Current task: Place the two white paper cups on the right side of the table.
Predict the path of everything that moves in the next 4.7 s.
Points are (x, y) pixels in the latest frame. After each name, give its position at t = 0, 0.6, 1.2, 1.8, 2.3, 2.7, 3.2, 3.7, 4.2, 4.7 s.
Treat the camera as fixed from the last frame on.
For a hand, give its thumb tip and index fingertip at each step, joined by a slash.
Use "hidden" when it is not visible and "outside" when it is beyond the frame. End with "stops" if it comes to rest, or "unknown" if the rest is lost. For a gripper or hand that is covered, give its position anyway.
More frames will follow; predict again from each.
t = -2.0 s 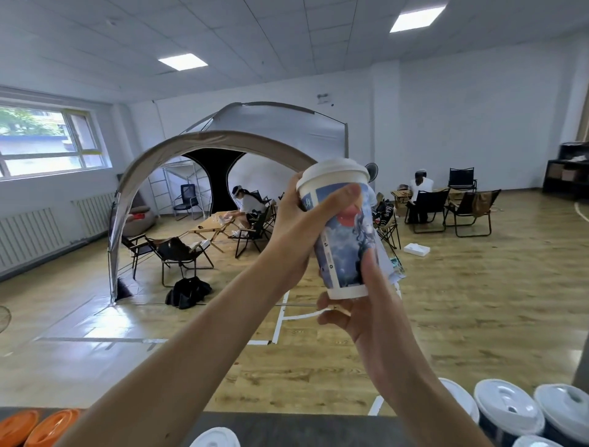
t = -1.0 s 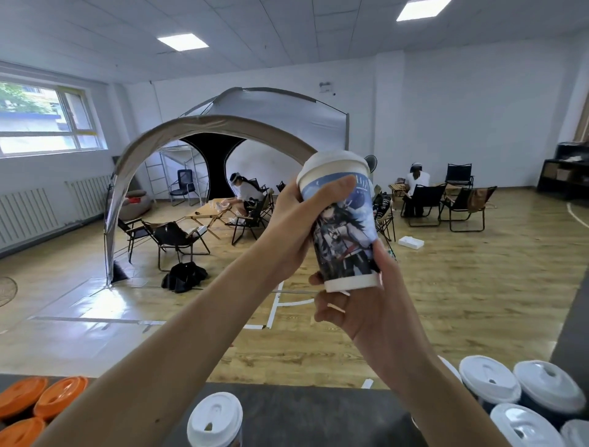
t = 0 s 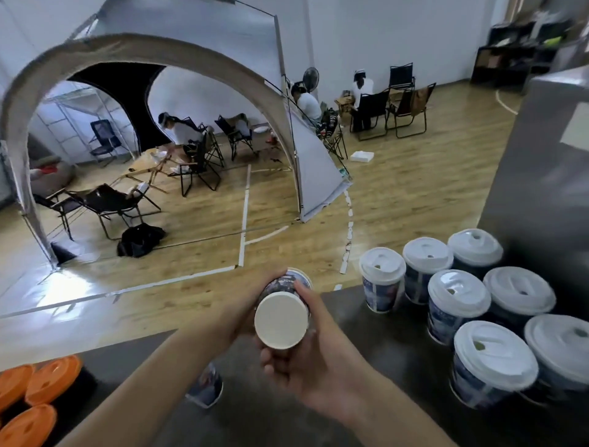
white-lidded blue printed paper cup: (283, 312) (348, 359) (387, 322) (395, 316) stops
white-lidded blue printed paper cup: (204, 387) (204, 387) (204, 387) (204, 387) (204, 387) (204, 387) (271, 389) (280, 395) (286, 377) (290, 372)
left hand: (294, 269)/(295, 293) (361, 362)/(343, 327) (402, 343)/(382, 293) (397, 356)/(377, 312) (308, 415)/(302, 388) (212, 409)/(151, 402) (298, 398)/(275, 375) (266, 357)/(265, 345) (276, 336)/(282, 342) (281, 328)/(282, 329)
right hand: (288, 282)/(251, 324) (326, 395)/(339, 358) (376, 354)/(399, 319) (399, 386)/(411, 356) (351, 396)/(347, 372) (299, 415)/(288, 402) (282, 440)/(295, 385) (297, 422)/(286, 396) (301, 401)/(301, 378) (303, 404)/(303, 380)

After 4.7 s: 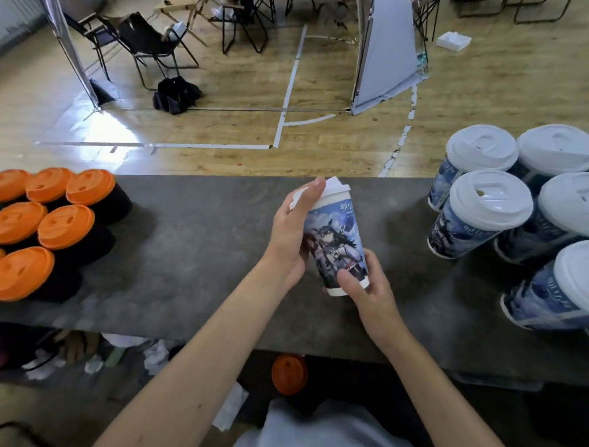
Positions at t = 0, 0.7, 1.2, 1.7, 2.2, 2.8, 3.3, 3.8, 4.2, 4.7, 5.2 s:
white-lidded blue printed paper cup: (332, 237) (341, 240) (336, 235) (344, 242) (341, 237) (346, 240) (347, 241) (349, 246) (350, 240) stops
left hand: (336, 186)/(327, 196) (353, 210)/(331, 189) (353, 209)/(321, 190) (359, 217)/(333, 192) (364, 214)/(329, 192) (363, 216)/(336, 191) (370, 219)/(335, 187) (369, 218)/(332, 192) (370, 219)/(331, 188) (373, 218)/(334, 185) (368, 219)/(333, 192)
right hand: (339, 271)/(340, 251) (358, 257)/(330, 255) (353, 254)/(342, 246) (354, 259)/(334, 256) (355, 257)/(340, 246) (366, 248)/(339, 245) (353, 259)/(340, 251) (367, 251)/(336, 249) (379, 248)/(340, 242) (353, 253)/(344, 244) (368, 249)/(339, 244)

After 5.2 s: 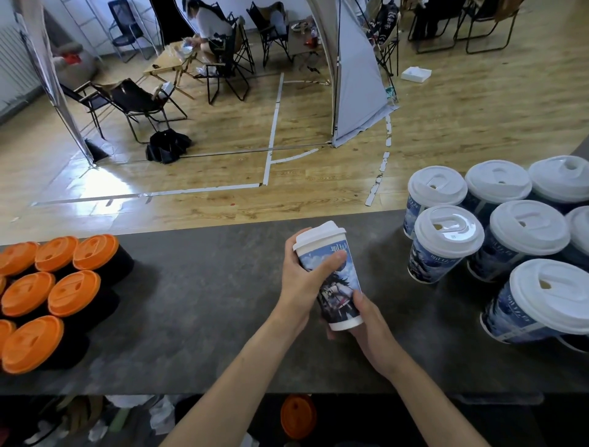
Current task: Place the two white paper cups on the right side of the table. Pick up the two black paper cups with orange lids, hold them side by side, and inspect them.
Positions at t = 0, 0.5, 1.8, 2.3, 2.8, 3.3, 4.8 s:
white-lidded blue printed paper cup: (331, 276) (333, 272) (380, 293) (457, 314) (463, 300) (456, 301) (456, 301)
black paper cup with orange lid: (41, 345) (41, 345) (41, 345) (41, 345) (41, 345) (41, 345) (22, 350)
black paper cup with orange lid: (82, 297) (82, 297) (82, 297) (82, 297) (82, 297) (82, 297) (46, 307)
left hand: (347, 258)/(315, 235) (352, 258)/(317, 229) (403, 323)/(363, 264) (452, 346)/(448, 288) (439, 346)/(425, 292) (265, 326)/(260, 307) (67, 375)/(34, 341)
right hand: (349, 286)/(327, 280) (346, 288)/(330, 275) (364, 350)/(383, 296) (423, 349)/(469, 309) (447, 365)/(455, 356) (312, 344)/(304, 337) (91, 332)/(72, 289)

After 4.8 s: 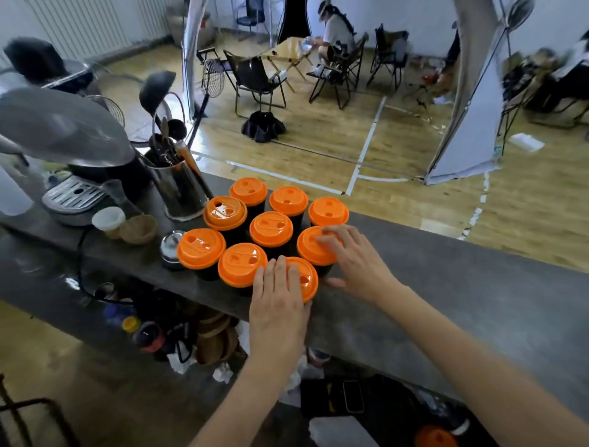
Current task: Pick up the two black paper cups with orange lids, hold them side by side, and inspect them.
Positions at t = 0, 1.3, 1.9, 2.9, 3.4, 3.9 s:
black paper cup with orange lid: (296, 282) (489, 283) (477, 282) stops
black paper cup with orange lid: (318, 250) (582, 319) outside outside outside (584, 352)
left hand: (301, 319)/(286, 275) (490, 303)/(489, 267) (573, 328)/(576, 316) (557, 311)/(562, 310) (565, 316)/(574, 317) (557, 310)/(565, 321)
right hand: (325, 287)/(321, 240) (546, 329)/(586, 312) (560, 391)/outside (566, 380)/outside (549, 377)/(579, 331) (533, 367)/(567, 334)

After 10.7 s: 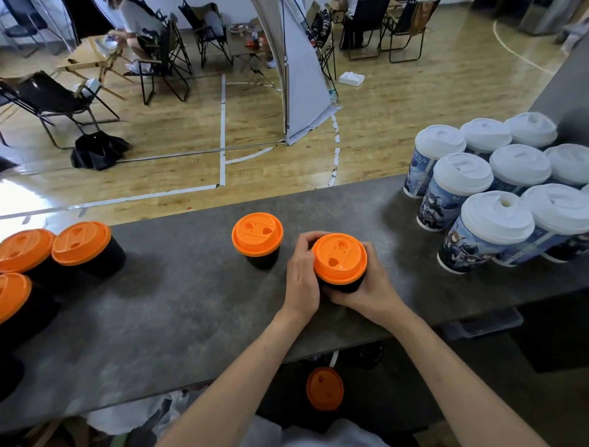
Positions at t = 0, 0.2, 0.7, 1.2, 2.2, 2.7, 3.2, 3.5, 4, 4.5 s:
black paper cup with orange lid: (340, 263) (341, 264) (339, 263) (343, 260) (367, 193) (385, 172) (394, 171) (402, 176) (413, 176) (410, 174)
left hand: (313, 247)/(328, 238) (314, 244)/(331, 237) (313, 244)/(329, 236) (314, 242)/(329, 237) (373, 164)/(368, 166) (399, 142)/(375, 137) (411, 131)/(388, 155) (441, 132)/(391, 148) (443, 149)/(397, 150) (450, 143)/(396, 126)
right hand: (323, 295)/(343, 246) (328, 295)/(337, 246) (320, 293)/(338, 246) (330, 290)/(344, 245) (410, 189)/(332, 208) (462, 158)/(336, 220) (461, 161)/(337, 219) (476, 157)/(352, 212) (510, 161)/(368, 216) (522, 173)/(348, 210)

